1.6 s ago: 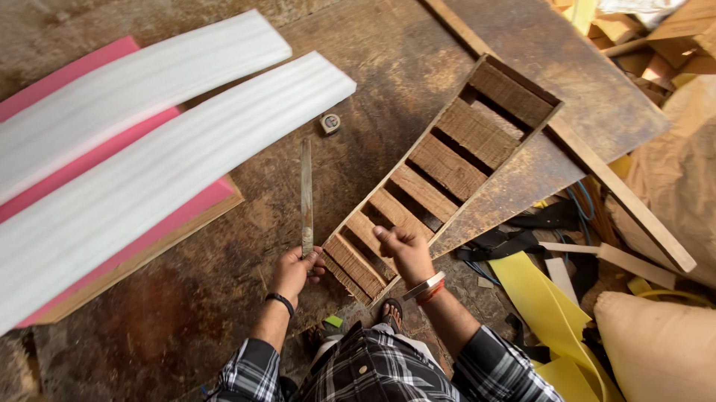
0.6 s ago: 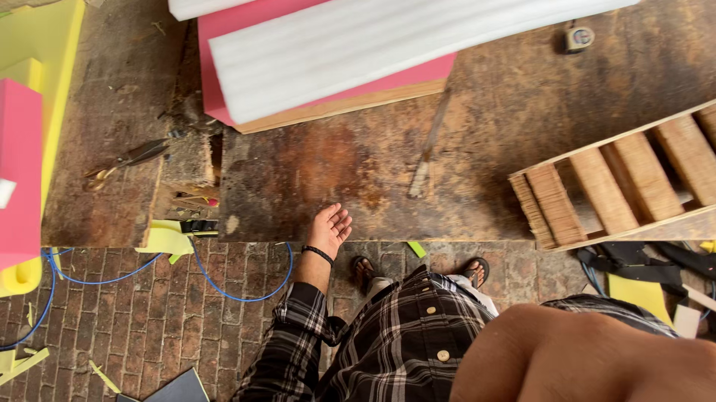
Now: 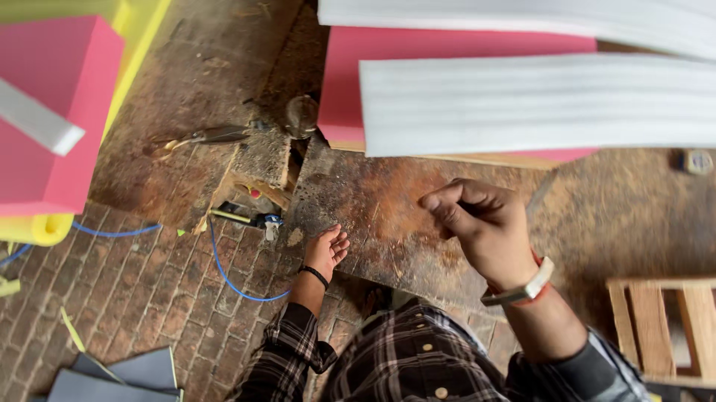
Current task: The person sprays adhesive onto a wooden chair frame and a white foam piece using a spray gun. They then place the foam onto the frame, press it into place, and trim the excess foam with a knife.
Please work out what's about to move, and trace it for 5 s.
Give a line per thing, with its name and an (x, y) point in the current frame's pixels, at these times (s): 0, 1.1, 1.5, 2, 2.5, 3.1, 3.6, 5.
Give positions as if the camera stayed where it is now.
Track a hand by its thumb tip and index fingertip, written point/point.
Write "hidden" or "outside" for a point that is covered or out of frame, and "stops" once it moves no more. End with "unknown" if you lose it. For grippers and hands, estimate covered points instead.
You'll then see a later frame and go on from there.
metal adhesive spray gun: (301, 115) (260, 74) (229, 61) outside outside outside outside outside
blue air hose: (241, 293) (241, 293) (241, 293) (334, 339) outside outside outside outside
slatted wooden chair frame: (677, 329) (677, 329) (677, 329) (677, 329) (677, 329) outside outside outside
left hand: (334, 230)/(338, 227) (311, 152)/(307, 108) (299, 169)/(301, 109) (414, 256)/(433, 140) (626, 388)/(687, 315) (626, 344)/(623, 318) (538, 386)/(521, 378) (617, 367)/(604, 350)
right hand: (435, 203)/(434, 208) (397, 227)/(389, 243) (383, 257)/(379, 272) (366, 291)/(419, 248) outside outside outside outside

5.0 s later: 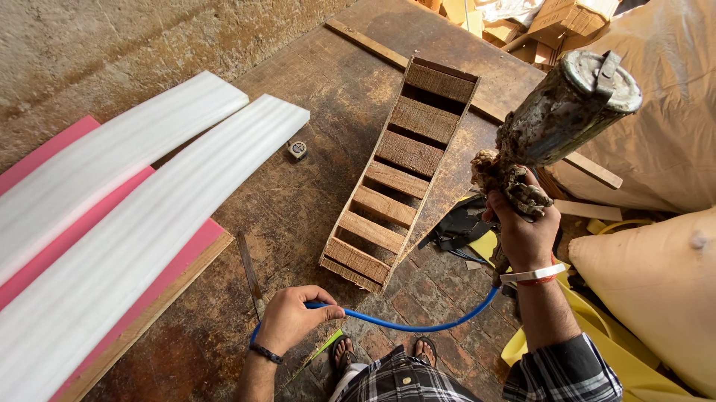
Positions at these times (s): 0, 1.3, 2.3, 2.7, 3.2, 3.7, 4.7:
metal adhesive spray gun: (543, 134) (595, 121) (557, 88) (587, 115) (540, 174) (496, 206) (417, 279)
blue air hose: (403, 327) (413, 305) (405, 287) (416, 299) (412, 338) (425, 389) outside
left hand: (342, 313)/(334, 310) (358, 290)/(351, 271) (352, 274)/(341, 256) (361, 279)/(352, 260) (362, 304)/(350, 277) (365, 352)/(349, 324) outside/(282, 385)
right hand: (493, 192)/(502, 168) (531, 177)/(547, 156) (506, 151)/(521, 126) (527, 174)/(544, 150) (499, 228)/(506, 208) (475, 266)/(475, 248) (395, 349)/(404, 317)

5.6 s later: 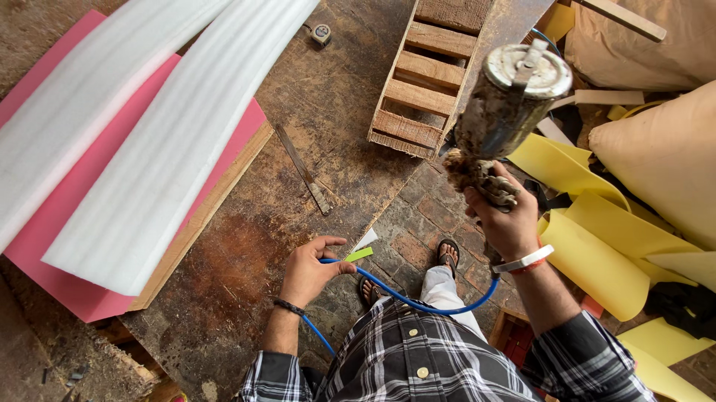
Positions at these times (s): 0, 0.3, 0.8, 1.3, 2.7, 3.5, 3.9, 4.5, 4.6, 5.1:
metal adhesive spray gun: (500, 121) (500, 131) (527, 107) (539, 95) (567, 45) (584, 2) outside outside outside outside
blue air hose: (408, 301) (406, 302) (407, 294) (416, 289) (458, 251) (462, 231) (467, 228) (463, 211) (464, 212) (473, 217)
left hand: (356, 271)/(345, 246) (356, 273)/(345, 247) (353, 263)/(344, 240) (361, 255)/(352, 231) (402, 222)/(387, 199) (400, 208)/(385, 189) (408, 207)/(392, 186) (401, 196)/(387, 179) (401, 196)/(387, 180) (413, 196)/(397, 179)
right hand: (467, 192)/(479, 165) (472, 200)/(491, 169) (481, 180)/(491, 154) (493, 167)/(503, 142) (527, 120)/(534, 94) (536, 88)/(545, 59) (545, 84)/(557, 51) (548, 52)/(556, 25) (544, 54)/(554, 23) (560, 61)/(569, 29)

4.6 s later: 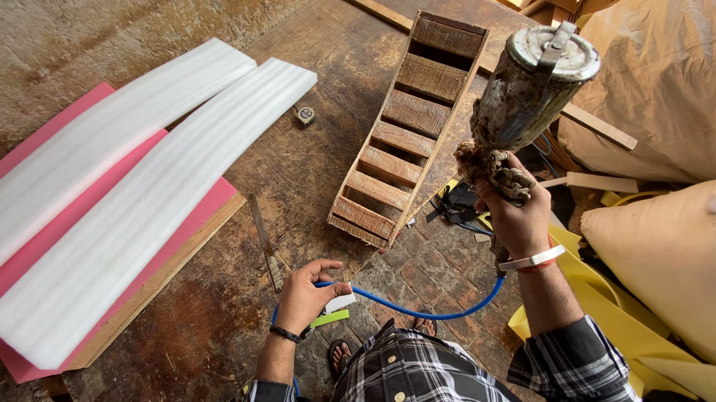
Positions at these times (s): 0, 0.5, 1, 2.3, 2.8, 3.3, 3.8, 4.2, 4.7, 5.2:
metal adhesive spray gun: (520, 109) (533, 125) (488, 29) (378, 143) (395, 194) (451, 224) (406, 202) (382, 204) (447, 224) (495, 176)
blue air hose: (412, 313) (421, 318) (413, 270) (360, 347) (348, 390) (359, 366) (350, 377) (360, 378) (323, 377) (388, 362)
left hand: (350, 289)/(341, 269) (362, 290)/(352, 268) (345, 286)/(339, 271) (287, 345)/(280, 320) (280, 370)/(280, 341) (338, 324)/(341, 313) (339, 332)/(339, 321) (320, 344)/(321, 332) (316, 338)/(318, 327) (335, 318)/(340, 309)
right hand: (480, 181)/(490, 154) (498, 186)/(509, 157) (462, 105)/(476, 73) (375, 203)/(377, 189) (386, 251)/(398, 224) (436, 286)/(449, 256) (398, 261)/(408, 231) (377, 259)/(391, 229) (423, 275)/(432, 254) (458, 230)/(471, 207)

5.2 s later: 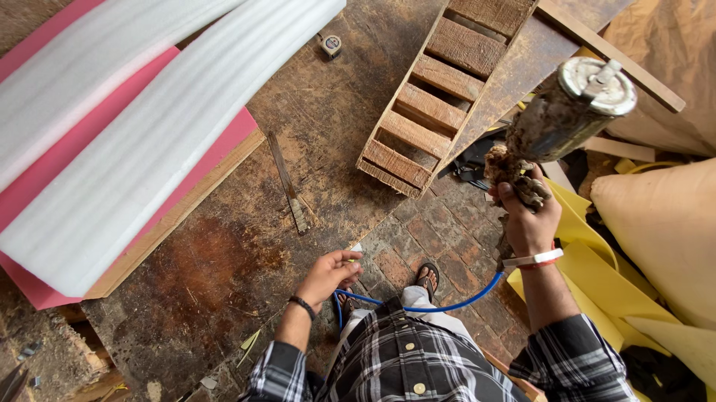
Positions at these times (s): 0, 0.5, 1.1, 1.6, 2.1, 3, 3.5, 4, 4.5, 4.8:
metal adhesive spray gun: (554, 126) (603, 117) (596, 88) (548, 52) (574, 53) (621, 105) (544, 115) (583, 128) (576, 117) (575, 118)
blue air hose: (414, 309) (542, 280) (412, 227) (518, 188) (408, 213) (461, 271) (425, 291) (408, 269) (415, 270) (419, 272)
slatted wooden chair frame: (453, 70) (453, 70) (444, 43) (451, 21) stops
white foam strip: (173, 128) (173, 128) (173, 128) (177, 142) (226, 100) (353, 207) (362, 209) (366, 210) (338, 191) (329, 186)
left hand: (355, 265)/(360, 257) (407, 224)/(403, 205) (387, 195)/(385, 175) (239, 106)/(261, 118) (252, 107)/(264, 106) (389, 234)/(370, 231) (357, 240)/(316, 206) (351, 227)/(324, 203) (331, 209)/(319, 187) (323, 225)/(330, 202)
right hand: (502, 184)/(517, 160) (554, 174)/(557, 155) (553, 139)/(560, 126) (516, 107)/(519, 97) (536, 110)/(541, 96) (595, 162)/(580, 144) (531, 178)/(523, 157) (546, 186)/(542, 164) (542, 181)/(537, 160) (543, 183)/(536, 162)

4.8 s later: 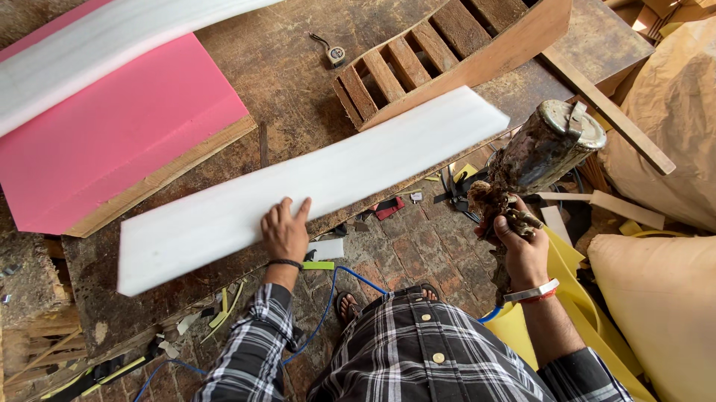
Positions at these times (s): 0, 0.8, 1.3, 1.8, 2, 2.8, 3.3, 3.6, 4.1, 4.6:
metal adhesive spray gun: (537, 160) (520, 161) (496, 159) (477, 136) (468, 137) (588, 118) (628, 137) (633, 130) (586, 126) (464, 119)
blue air hose: (364, 280) (363, 286) (361, 295) (353, 299) (350, 297) (441, 293) (483, 310) (488, 309) (522, 306) (467, 294)
white foam strip: (313, 186) (330, 223) (334, 194) (333, 195) (331, 196) (323, 200) (334, 195) (338, 193) (344, 191) (356, 183)
left hand: (296, 221)/(306, 200) (295, 200)/(303, 192) (332, 237)/(321, 196) (329, 235)/(313, 201) (333, 233)/(315, 201) (331, 236)/(313, 205) (347, 230)/(334, 204) unknown
right hand: (496, 217)/(497, 196) (490, 221)/(498, 196) (475, 217)/(483, 194) (451, 196)/(459, 175) (446, 197)/(454, 174) (535, 172)/(547, 152) (572, 190)/(587, 171) (576, 184)/(588, 166) (539, 183)/(546, 164) (445, 183)/(448, 161)

